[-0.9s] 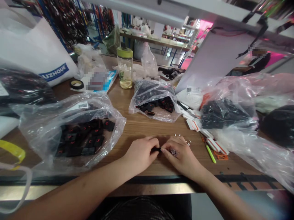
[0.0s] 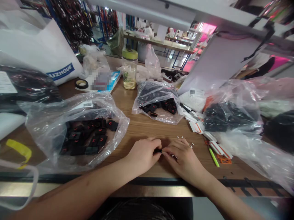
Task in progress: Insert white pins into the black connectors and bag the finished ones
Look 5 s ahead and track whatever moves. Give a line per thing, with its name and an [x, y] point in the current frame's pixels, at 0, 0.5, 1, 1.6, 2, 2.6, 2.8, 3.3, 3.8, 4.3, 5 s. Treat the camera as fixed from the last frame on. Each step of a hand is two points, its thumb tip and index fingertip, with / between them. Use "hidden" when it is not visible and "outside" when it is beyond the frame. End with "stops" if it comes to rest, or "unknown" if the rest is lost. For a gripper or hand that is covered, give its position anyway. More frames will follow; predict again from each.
black connector: [158, 150] [157, 150] [160, 151] [160, 151] [160, 151] [158, 151] [157, 151] [157, 150] [160, 144] stops
black connector: [153, 114] [153, 114] [153, 114] [153, 114] [153, 114] [153, 114] [153, 114] [153, 114] [153, 114] [151, 115] [168, 149]
left hand: [159, 153]/[159, 153] [158, 153]/[159, 154] [158, 153]/[159, 153] [159, 153]/[159, 153] [159, 153]/[159, 153] [158, 153]/[159, 153] [158, 153]/[158, 153] [156, 153]/[158, 153] [158, 146]/[159, 144] [160, 147]/[161, 142] [168, 152]/[170, 150]
right hand: [164, 152]/[163, 154] [168, 152]/[164, 153] [195, 144]/[195, 150] [198, 143]/[194, 144] [195, 143]/[194, 147] [164, 150]/[164, 153] [163, 151]/[163, 154] [164, 154]/[163, 157] [159, 117]/[157, 117] [154, 117]/[153, 115] [186, 142]/[182, 141]

